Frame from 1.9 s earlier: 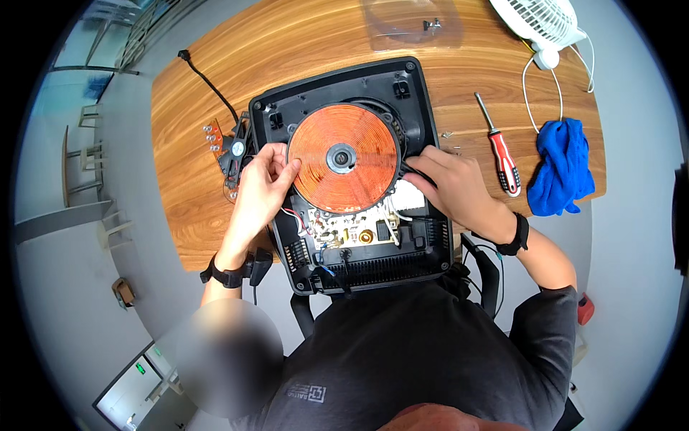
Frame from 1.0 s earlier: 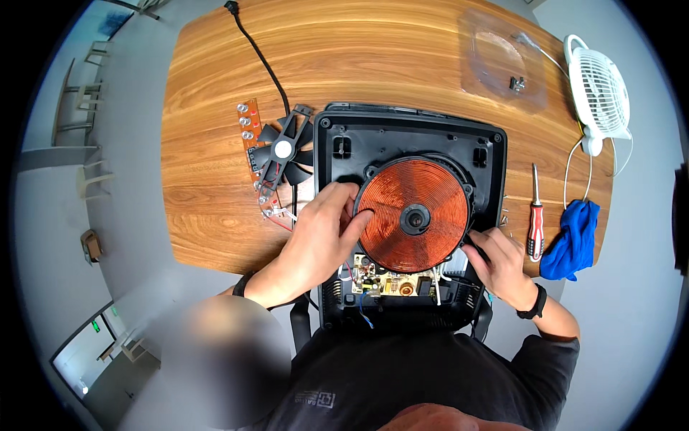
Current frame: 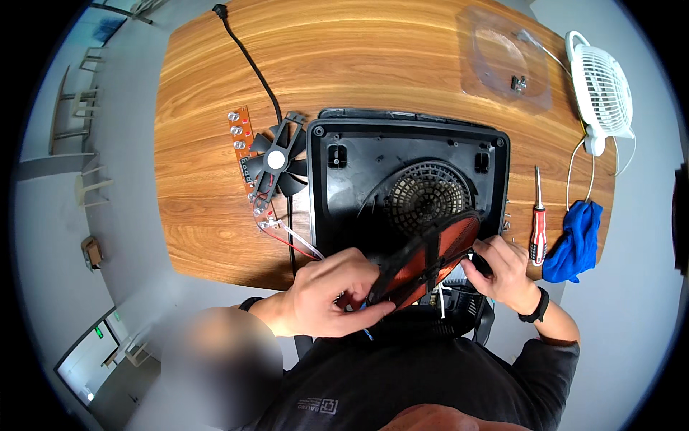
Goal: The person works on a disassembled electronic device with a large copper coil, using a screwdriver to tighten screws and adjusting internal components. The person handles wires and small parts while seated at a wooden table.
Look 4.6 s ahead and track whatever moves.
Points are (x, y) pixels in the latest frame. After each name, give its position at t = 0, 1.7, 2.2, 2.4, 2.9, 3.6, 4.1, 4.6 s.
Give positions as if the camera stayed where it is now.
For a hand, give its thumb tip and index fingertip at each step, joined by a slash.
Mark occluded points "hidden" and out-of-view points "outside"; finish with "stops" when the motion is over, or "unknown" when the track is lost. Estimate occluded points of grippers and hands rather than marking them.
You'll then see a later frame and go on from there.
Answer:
round copper induction coil: (427, 260) (407, 219) (410, 205) (410, 201) (406, 207) (380, 265) (388, 297) (392, 326)
left hand: (386, 304)/(382, 283) (361, 213)/(348, 196) (361, 183)/(358, 160) (362, 170)/(357, 147) (352, 183)/(346, 166) (324, 261)/(311, 252) (325, 313)/(321, 301) (331, 328)/(344, 329)
right hand: (466, 261)/(473, 245) (460, 249)/(471, 232) (453, 243)/(471, 219) (455, 245)/(472, 223) (460, 249)/(471, 243) (446, 282)/(452, 271) (455, 287)/(458, 279) (462, 263)/(469, 254)

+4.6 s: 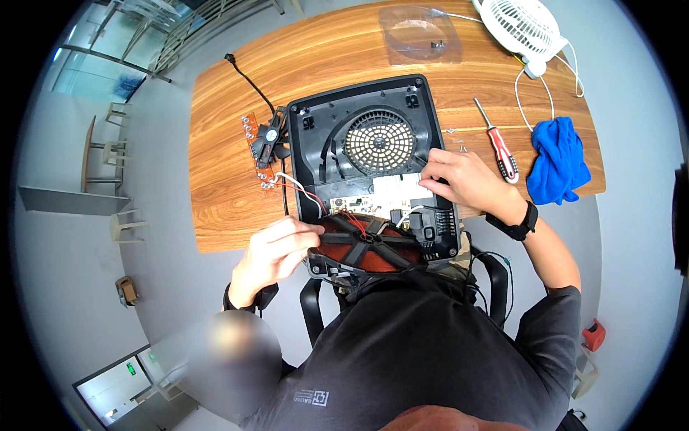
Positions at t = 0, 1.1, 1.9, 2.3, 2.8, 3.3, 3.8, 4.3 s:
round copper induction coil: (364, 244) (371, 186) (380, 177) (379, 178) (382, 178) (380, 176) (379, 174) (378, 163)
left hand: (309, 247)/(316, 240) (328, 167)/(325, 158) (352, 153)/(348, 140) (333, 191)/(335, 173) (337, 220)/(334, 208) (344, 220)/(336, 208) (343, 218)/(333, 209) (343, 213)/(332, 211)
right hand: (425, 187)/(431, 180) (433, 174)/(430, 171) (433, 178)/(443, 169) (437, 178)/(439, 166) (441, 177)/(436, 161) (438, 175)/(434, 160) (436, 172)/(432, 156) (435, 156)/(427, 142)

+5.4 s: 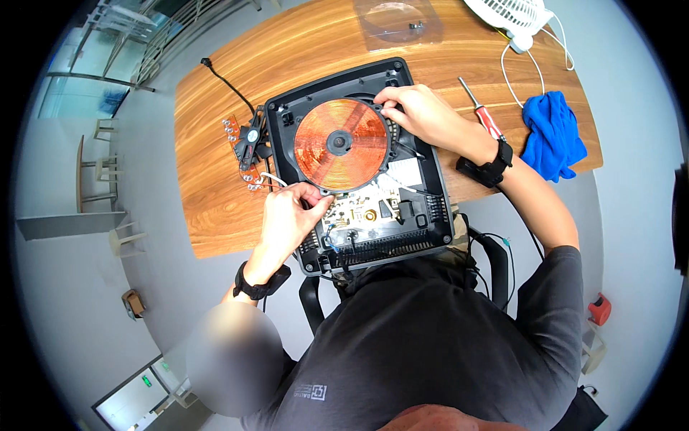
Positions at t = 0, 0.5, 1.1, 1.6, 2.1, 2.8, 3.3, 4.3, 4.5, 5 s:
round copper induction coil: (340, 143) (345, 143) (345, 144) (344, 143) (345, 143) (344, 145) (345, 147) (356, 184) stops
left hand: (329, 200)/(317, 201) (331, 200)/(319, 203) (334, 201)/(320, 203) (334, 202)/(319, 204) (334, 202)/(319, 205) (336, 201)/(320, 202) (320, 178)/(312, 192) (330, 211)/(323, 223) (326, 210)/(316, 224) (257, 150)/(242, 145)
right hand: (386, 111)/(381, 99) (387, 110)/(383, 102) (393, 108)/(386, 103) (388, 113)/(385, 105) (390, 113)/(385, 105) (394, 114)/(385, 104) (386, 118)/(390, 109) (397, 152)/(403, 144) (395, 151)/(401, 145) (398, 131)/(401, 129)

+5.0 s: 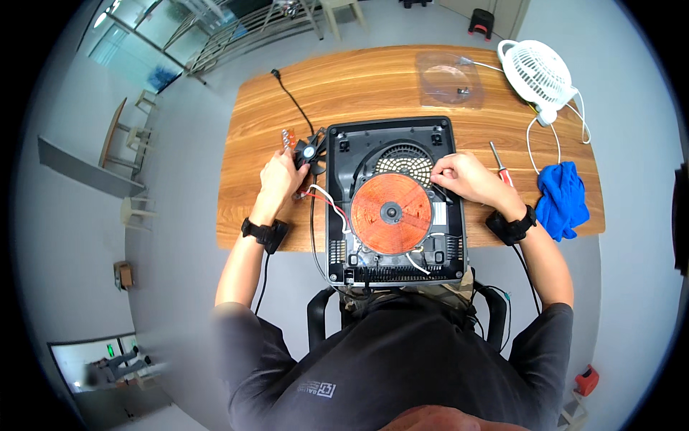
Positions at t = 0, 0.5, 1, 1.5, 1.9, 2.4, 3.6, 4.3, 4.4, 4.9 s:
round copper induction coil: (391, 212) (391, 212) (391, 212) (391, 212) (391, 214) (393, 214) (389, 218) (394, 230) (394, 224) (394, 224)
black cooling fan with bracket: (309, 152) (290, 148) (392, 137) (404, 146) (405, 146) (407, 147) (407, 168) stops
left hand: (305, 166)/(292, 158) (290, 164)/(278, 162) (378, 152)/(372, 134) (389, 158)/(389, 140) (388, 217)/(387, 193) (392, 219)/(386, 206) (346, 227)/(339, 219) (346, 237)/(344, 226) (344, 231)/(342, 220) (375, 175)/(375, 156)
right hand: (433, 178)/(435, 177) (437, 173)/(439, 171) (444, 153)/(445, 138) (434, 155)/(435, 138) (432, 156)/(437, 141) (435, 161)/(440, 145) (438, 204)/(434, 192) (441, 218)/(438, 206) (443, 211)/(442, 200) (445, 179)/(444, 161)

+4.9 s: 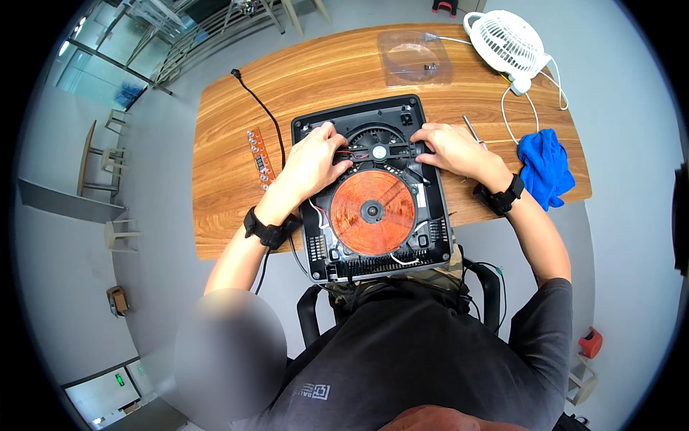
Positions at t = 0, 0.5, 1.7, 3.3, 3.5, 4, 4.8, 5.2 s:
black cooling fan with bracket: (379, 152) (375, 154) (375, 154) (376, 151) (376, 152) (381, 149) (367, 136) (367, 136)
red and white screwdriver: (477, 138) (477, 138) (477, 138) (496, 162) (502, 165) (543, 166) stops
left hand: (347, 163)/(344, 144) (345, 168)/(340, 153) (338, 169)/(335, 154) (368, 159)/(366, 151) (378, 156)/(374, 148) (393, 150)/(388, 143) (430, 130)/(430, 126) (431, 139)/(433, 138)
right hand: (421, 159)/(418, 141) (416, 158)/(413, 141) (417, 158)/(415, 143) (489, 175)/(500, 166) (497, 175)/(507, 171) (523, 154)/(534, 150) (521, 154)/(533, 157) (516, 153)/(531, 158)

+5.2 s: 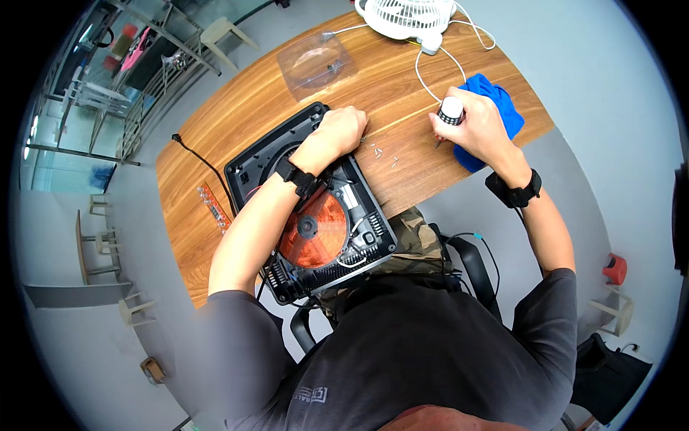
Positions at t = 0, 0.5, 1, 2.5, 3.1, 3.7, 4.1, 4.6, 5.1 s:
red and white screwdriver: (448, 120) (451, 121) (452, 121) hidden (439, 104) (385, 106) (431, 119) stops
small silver screw: (374, 145) (374, 145) (374, 145) (376, 141) (329, 146) (328, 157) hidden hidden hidden
left hand: (355, 135)/(358, 133) (359, 134)/(358, 133) (359, 131)/(354, 132) (373, 139)/(369, 136) (330, 146)/(328, 141) (331, 157)/(328, 150) (351, 131)/(348, 126) (350, 137)/(350, 131) (360, 139)/(359, 135)

